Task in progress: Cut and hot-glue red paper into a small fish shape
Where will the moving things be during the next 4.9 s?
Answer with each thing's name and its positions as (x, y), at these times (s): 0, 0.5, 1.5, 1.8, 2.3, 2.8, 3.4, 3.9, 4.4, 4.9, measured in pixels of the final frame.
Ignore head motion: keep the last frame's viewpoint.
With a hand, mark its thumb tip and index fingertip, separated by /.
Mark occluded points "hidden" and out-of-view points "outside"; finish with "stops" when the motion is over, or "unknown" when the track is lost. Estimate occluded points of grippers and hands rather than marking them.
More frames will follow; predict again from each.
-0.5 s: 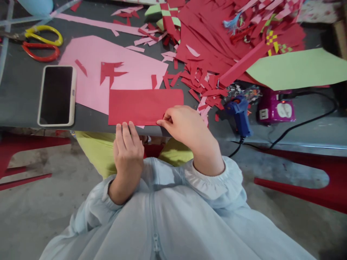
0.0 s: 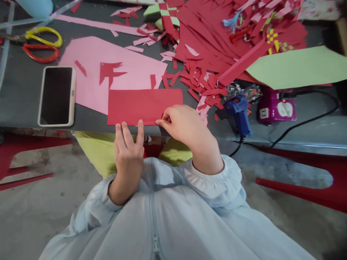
left hand: (140, 140)/(140, 122) (143, 140)/(151, 121) (146, 142)/(152, 121) (151, 141)/(150, 122) (152, 143)/(157, 123) (155, 140)/(151, 121) (157, 139)/(169, 122) (161, 140)/(171, 121) (159, 141)/(170, 121) (156, 140)/(171, 122)
right hand: (157, 120)/(163, 124) (158, 120)/(164, 125) (157, 120)/(162, 124) (158, 121)/(164, 125) (171, 120)/(177, 125) (170, 120)/(176, 124) (177, 126)/(179, 122) (177, 135)/(174, 122) (179, 133)/(175, 120) (181, 120)/(182, 127)

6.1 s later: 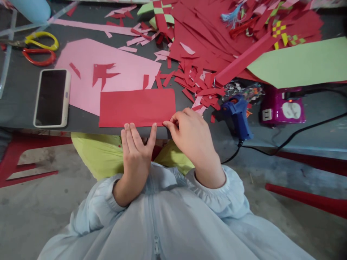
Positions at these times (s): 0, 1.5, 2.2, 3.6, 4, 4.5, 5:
left hand: (150, 142)/(158, 123) (146, 140)/(161, 122) (148, 139)/(160, 121) (158, 148)/(168, 127) (151, 149)/(157, 126) (139, 149)/(138, 126) (125, 151)/(118, 127)
right hand: (165, 121)/(170, 125) (177, 139)/(167, 124) (176, 142)/(163, 124) (177, 145)/(169, 127) stops

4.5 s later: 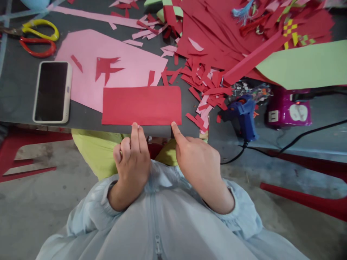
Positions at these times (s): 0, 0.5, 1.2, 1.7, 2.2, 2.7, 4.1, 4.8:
red rectangular paper with a folded edge: (142, 105) (143, 106) (142, 106) (142, 106) (143, 106) (142, 106) (171, 127) (145, 141)
left hand: (143, 147)/(142, 124) (128, 149)/(121, 124) (143, 143)/(154, 121) (124, 145)/(126, 121) (113, 146)/(111, 122) (118, 143)/(119, 124) (163, 179)/(172, 181) (155, 200)/(161, 203)
right hand: (182, 144)/(173, 124) (183, 145)/(173, 125) (182, 144)/(174, 125) (184, 145)/(174, 125) (184, 145)/(174, 125) (179, 147)/(174, 124) (193, 140)/(194, 147) (178, 107)/(153, 91)

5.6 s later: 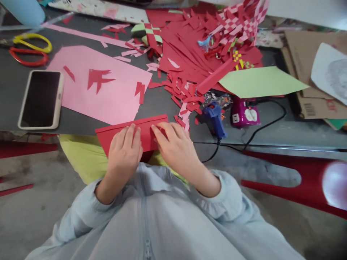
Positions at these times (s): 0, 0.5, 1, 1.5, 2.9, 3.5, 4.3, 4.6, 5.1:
red rectangular paper with a folded edge: (145, 134) (143, 133) (145, 134) (148, 134) (139, 137) stops
left hand: (139, 144)/(140, 128) (141, 146)/(143, 127) (141, 145)/(142, 128) (143, 141)/(140, 125) (122, 140)/(121, 129) (125, 141)/(123, 126) (127, 142)/(126, 128) stops
right hand: (159, 139)/(151, 127) (157, 136)/(156, 122) (156, 138)/(155, 122) (165, 134)/(164, 119) (132, 120)/(129, 119) (132, 119)/(130, 124) stops

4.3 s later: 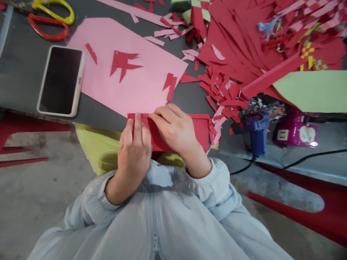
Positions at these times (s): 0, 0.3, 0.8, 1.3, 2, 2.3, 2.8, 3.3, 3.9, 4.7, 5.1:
red rectangular paper with a folded edge: (159, 138) (160, 138) (160, 138) (160, 139) (160, 139) (160, 139) (160, 138) (158, 139) (165, 134) (162, 131) (167, 130)
left hand: (145, 139)/(145, 124) (145, 139)/(146, 124) (146, 137)/(147, 124) (146, 136)/(148, 122) (146, 136)/(144, 121) (146, 133)/(145, 122) (145, 135)/(144, 121) (141, 132)/(141, 113) (141, 131)/(140, 113) (139, 132)/(139, 113) (141, 133)/(142, 111)
right hand: (155, 116)/(150, 119) (155, 116)/(150, 120) (155, 116)/(150, 121) (156, 116)/(150, 121) (155, 116)/(150, 121) (155, 117)/(150, 120) (155, 117)/(150, 120) (155, 121)/(149, 117) (148, 128)/(144, 113) (167, 130)/(167, 115) (182, 131)/(183, 115)

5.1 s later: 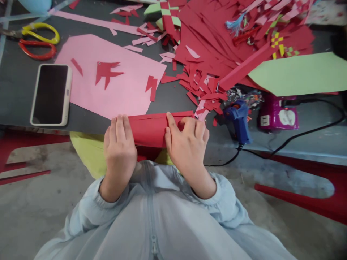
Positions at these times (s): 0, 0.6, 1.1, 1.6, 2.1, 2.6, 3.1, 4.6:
left hand: (131, 135)/(128, 115) (129, 137)/(126, 114) (131, 138)/(124, 114) (155, 142)/(160, 119) (148, 141)/(153, 118) (130, 142)/(131, 117) (128, 141)/(124, 116) (133, 135)/(133, 116)
right hand: (169, 129)/(168, 114) (185, 130)/(189, 113) (161, 128)/(161, 111) (161, 129)/(160, 113) (159, 130)/(156, 113) (157, 130)/(154, 113) (158, 131)/(154, 114) (160, 130)/(163, 113)

